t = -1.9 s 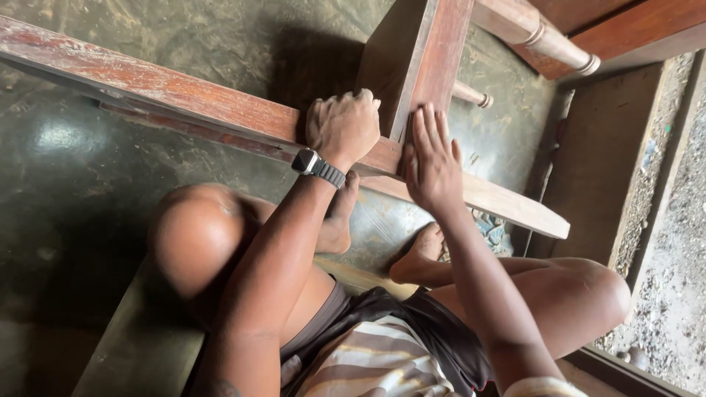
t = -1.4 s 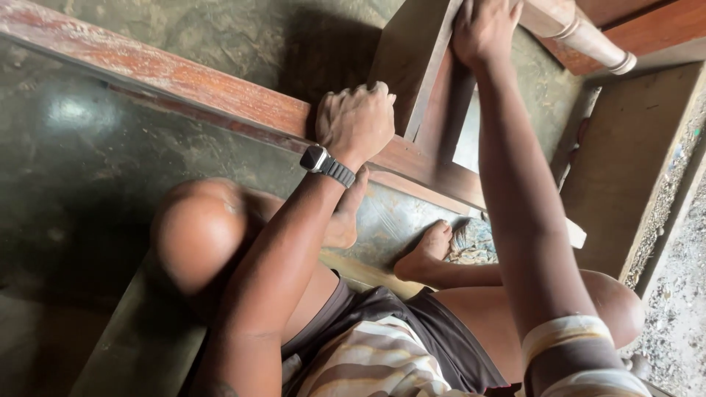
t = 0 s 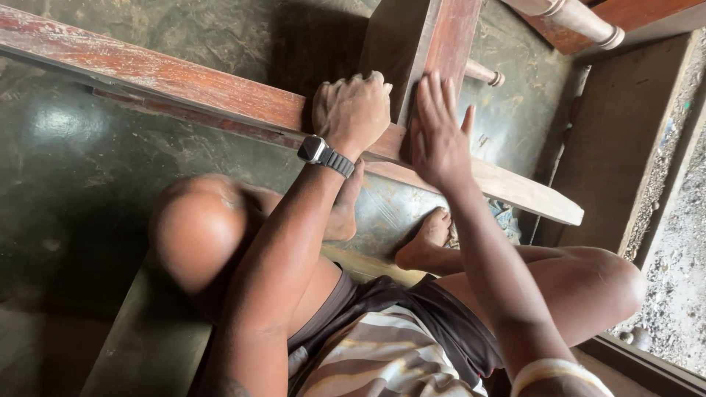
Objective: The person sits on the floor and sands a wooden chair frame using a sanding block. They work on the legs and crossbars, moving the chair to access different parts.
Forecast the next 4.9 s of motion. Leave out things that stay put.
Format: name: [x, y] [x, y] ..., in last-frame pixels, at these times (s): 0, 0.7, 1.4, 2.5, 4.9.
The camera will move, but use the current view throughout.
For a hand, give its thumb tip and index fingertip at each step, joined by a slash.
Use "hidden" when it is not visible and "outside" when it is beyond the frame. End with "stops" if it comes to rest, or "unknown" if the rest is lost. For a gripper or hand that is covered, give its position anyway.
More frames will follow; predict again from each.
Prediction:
left hand: [389, 85]/[377, 94] [394, 92]/[380, 97] [391, 95]/[385, 100] [394, 99]/[383, 103] [393, 101]/[386, 105]
right hand: [419, 120]/[424, 76] [437, 78]/[446, 34] [452, 2]/[456, 6] [450, 6]/outside [439, 66]/[462, 30]

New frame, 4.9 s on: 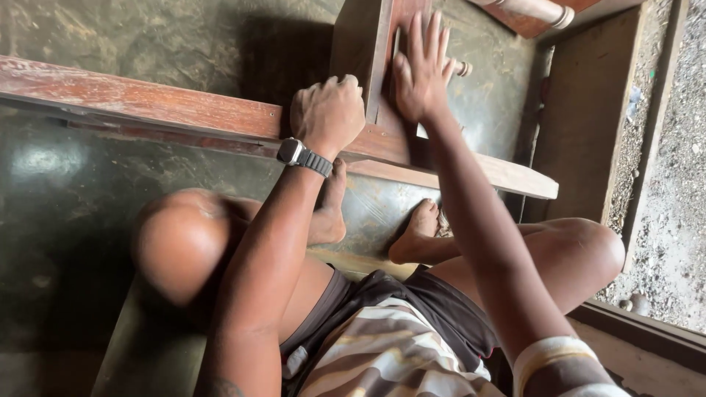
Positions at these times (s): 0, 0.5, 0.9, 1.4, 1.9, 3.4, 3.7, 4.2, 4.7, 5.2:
folded piece of sandpaper: [406, 46] [405, 55] [404, 63] [403, 72] [407, 66] outside [411, 98] [410, 91] [424, 24] [419, 5]
left hand: [359, 93]/[353, 98] [365, 89]/[355, 98] [363, 84]/[352, 91] [364, 78]/[351, 83] [361, 87]/[352, 93] [369, 86]/[357, 96] [372, 104]/[363, 106] [362, 91]/[357, 96] [353, 97]/[350, 104] [351, 101]/[351, 106]
right hand: [398, 55]/[417, 19] [402, 40]/[411, 11] [409, 29]/[428, 5] [397, 83]/[414, 43] [409, 53]/[424, 58] [422, 16]/outside [390, 132]/[407, 89] [389, 129]/[411, 76] [399, 53]/[425, 8] [399, 48]/[418, 11]

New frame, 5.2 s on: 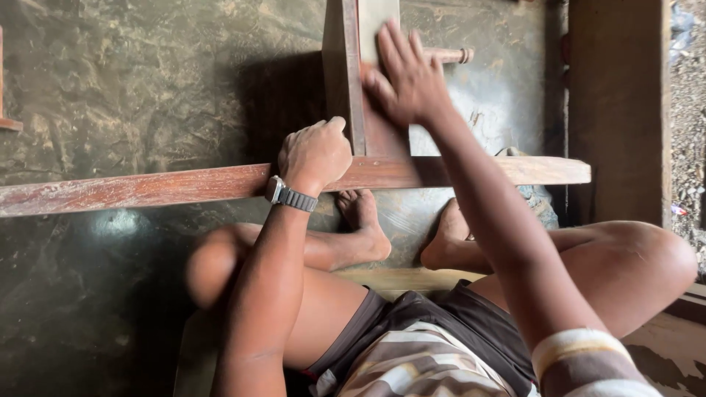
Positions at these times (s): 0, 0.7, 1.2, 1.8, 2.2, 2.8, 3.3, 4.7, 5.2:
folded piece of sandpaper: [377, 29] [388, 139] [473, 87] [371, 139] [376, 145] [392, 150] [377, 14] [371, 111] [370, 33]
right hand: [367, 76]/[380, 32] [396, 171]/[408, 131] [444, 113]/[459, 114] [384, 143]/[391, 109] [387, 158]/[413, 138] [400, 172]/[393, 146] [371, 19]/[369, 14] [379, 138]/[365, 113] [371, 67]/[360, 41]

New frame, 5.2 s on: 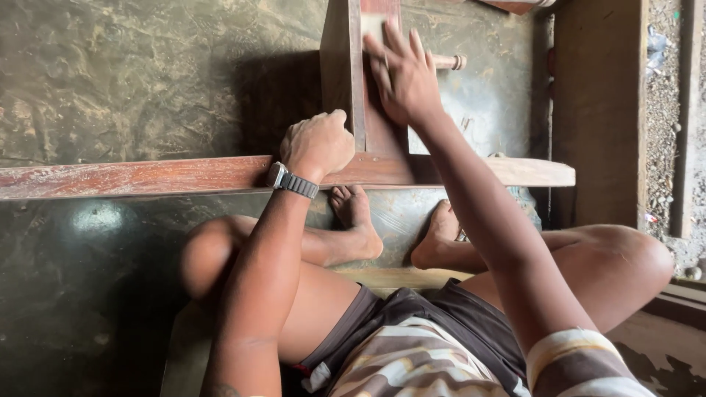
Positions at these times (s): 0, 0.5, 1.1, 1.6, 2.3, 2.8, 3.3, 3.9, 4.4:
folded piece of sandpaper: [375, 31] [372, 41] [386, 141] hidden hidden [384, 141] [380, 110] [376, 71] [380, 51]
right hand: [375, 64]/[365, 38] [375, 75]/[364, 50] [387, 176]/[377, 149] [370, 17]/[366, 5] unknown

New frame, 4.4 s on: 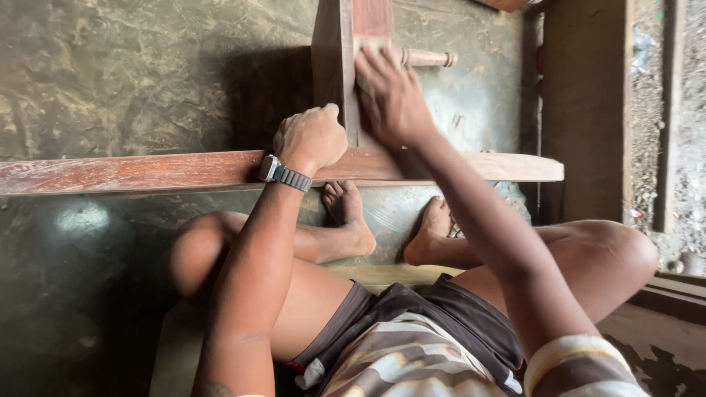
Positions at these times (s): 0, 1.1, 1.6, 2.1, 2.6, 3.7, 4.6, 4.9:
folded piece of sandpaper: [372, 49] [373, 139] [372, 124] [371, 109] [368, 35] [377, 135] [372, 137] [370, 117]
right hand: [363, 97]/[357, 59] [369, 175]/[357, 140] [354, 22]/outside [368, 148]/[356, 113] [358, 69]/[350, 42] [373, 169]/[362, 135] [374, 178]/[358, 146] [356, 38]/[347, 10]

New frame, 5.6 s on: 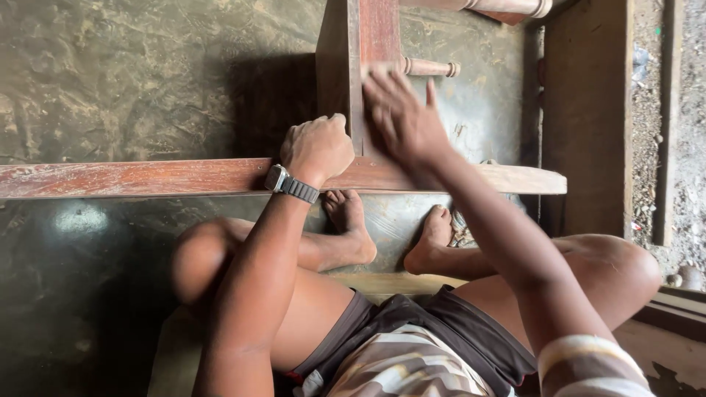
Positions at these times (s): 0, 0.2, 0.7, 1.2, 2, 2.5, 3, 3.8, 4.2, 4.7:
folded piece of sandpaper: [378, 73] [380, 91] [383, 145] hidden hidden [384, 143] hidden hidden [380, 141] hidden
right hand: [375, 113]/[363, 81] [370, 26]/[365, 15] [379, 177]/[367, 143] [366, 14]/[365, 16] [372, 20]/[379, 25] [386, 182]/[372, 150] [366, 19]/[365, 3] unknown

